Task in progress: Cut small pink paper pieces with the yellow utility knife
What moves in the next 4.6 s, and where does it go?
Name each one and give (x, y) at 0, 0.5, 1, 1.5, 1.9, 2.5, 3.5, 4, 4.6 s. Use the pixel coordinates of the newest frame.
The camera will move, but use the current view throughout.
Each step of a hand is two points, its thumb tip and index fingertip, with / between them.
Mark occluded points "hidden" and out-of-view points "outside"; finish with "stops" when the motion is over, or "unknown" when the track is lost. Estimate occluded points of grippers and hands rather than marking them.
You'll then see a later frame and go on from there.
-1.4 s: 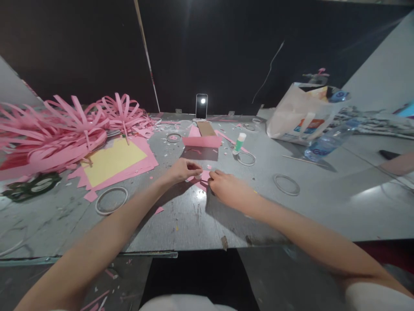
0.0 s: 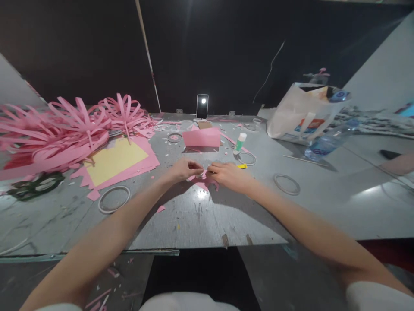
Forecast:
yellow utility knife: (241, 167) (254, 163) (248, 164) (242, 166) (228, 176) (222, 187) (221, 189) (218, 190) (218, 196)
pointed pink paper offcut: hidden hidden hidden hidden (201, 191) (197, 194) (232, 226) stops
narrow pink paper offcut: hidden hidden hidden hidden hidden hidden (197, 184) (195, 187) (185, 201)
right hand: (212, 181)/(211, 180) (231, 172)/(227, 178) unknown

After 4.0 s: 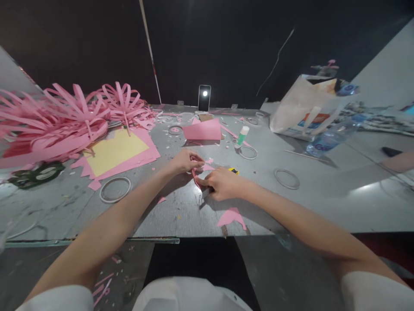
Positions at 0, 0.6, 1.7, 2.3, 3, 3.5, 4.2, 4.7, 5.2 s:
yellow utility knife: (219, 183) (218, 189) hidden (226, 140) (224, 136) (226, 134) (228, 171) (229, 176) (226, 170)
narrow pink paper offcut: (196, 180) (186, 193) (211, 184) hidden hidden hidden hidden hidden hidden
right hand: (210, 191)/(201, 188) (208, 205)/(192, 200) unknown

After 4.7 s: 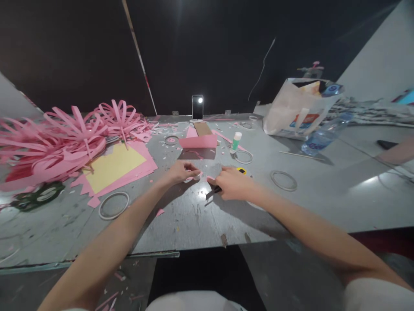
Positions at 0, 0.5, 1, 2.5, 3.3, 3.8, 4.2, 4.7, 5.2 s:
right hand: (221, 189)/(216, 187) (217, 182)/(201, 171) (215, 184)/(206, 179) (213, 186)/(207, 180) (211, 187)/(207, 180) (213, 187)/(208, 181) (213, 190)/(210, 184) stops

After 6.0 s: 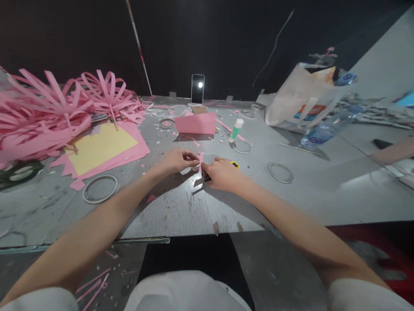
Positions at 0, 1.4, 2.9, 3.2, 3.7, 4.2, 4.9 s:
yellow utility knife: (216, 173) (220, 161) (216, 167) (216, 168) (210, 174) stops
right hand: (208, 178)/(205, 171) (215, 165)/(216, 164) (217, 170)/(203, 167) (214, 171)/(204, 167) (219, 175)/(216, 176) (215, 177)/(211, 179) (219, 177)/(217, 178)

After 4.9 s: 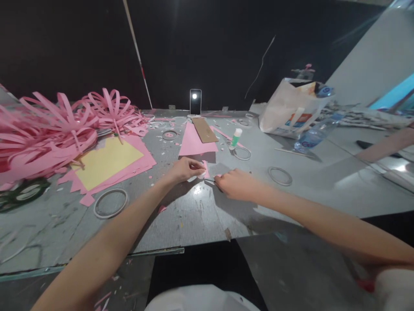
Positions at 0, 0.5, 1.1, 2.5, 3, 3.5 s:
yellow utility knife: (215, 181) (243, 159) (243, 153) (217, 178) (222, 184) (230, 176)
right hand: (225, 184)/(223, 185) (220, 171)/(218, 173) (221, 169)/(221, 171) (222, 178)/(210, 177) (225, 184)/(218, 185) (231, 181)/(230, 182)

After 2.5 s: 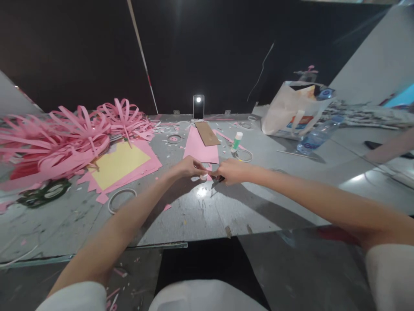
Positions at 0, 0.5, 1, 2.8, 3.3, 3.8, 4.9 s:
yellow utility knife: (219, 179) (224, 185) (231, 177) hidden (226, 175) (220, 172) (234, 170)
right hand: (224, 179)/(212, 178) (226, 185)/(219, 186) (232, 182)/(231, 182) unknown

